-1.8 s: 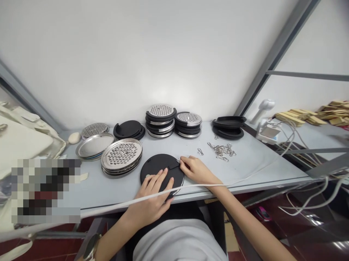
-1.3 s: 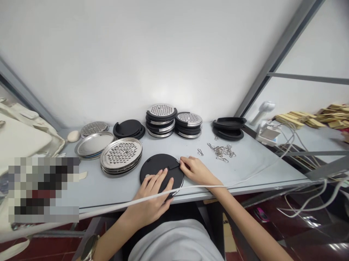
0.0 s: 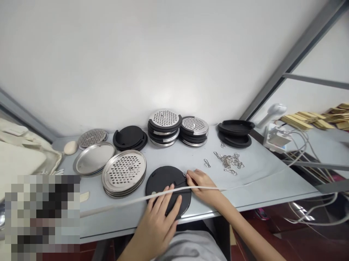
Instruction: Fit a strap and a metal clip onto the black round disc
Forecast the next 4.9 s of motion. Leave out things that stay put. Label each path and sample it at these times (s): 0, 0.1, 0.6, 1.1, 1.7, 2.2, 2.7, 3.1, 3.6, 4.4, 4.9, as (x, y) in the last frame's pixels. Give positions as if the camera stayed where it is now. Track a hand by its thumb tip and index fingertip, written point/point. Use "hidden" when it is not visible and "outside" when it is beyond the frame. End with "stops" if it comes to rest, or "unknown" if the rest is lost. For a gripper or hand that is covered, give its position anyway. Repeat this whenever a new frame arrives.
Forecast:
left hand: (176, 220)/(182, 198) (176, 219)/(181, 197) (172, 212)/(181, 194) stops

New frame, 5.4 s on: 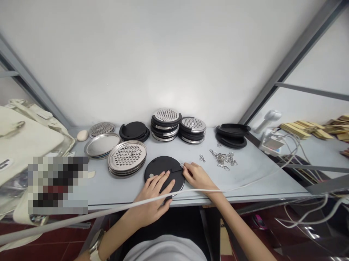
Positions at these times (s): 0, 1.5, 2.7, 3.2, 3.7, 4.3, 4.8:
right hand: (184, 168)/(186, 175) (184, 168)/(189, 176) (185, 165)/(183, 168) (184, 166)/(185, 169) (185, 167)/(187, 174) stops

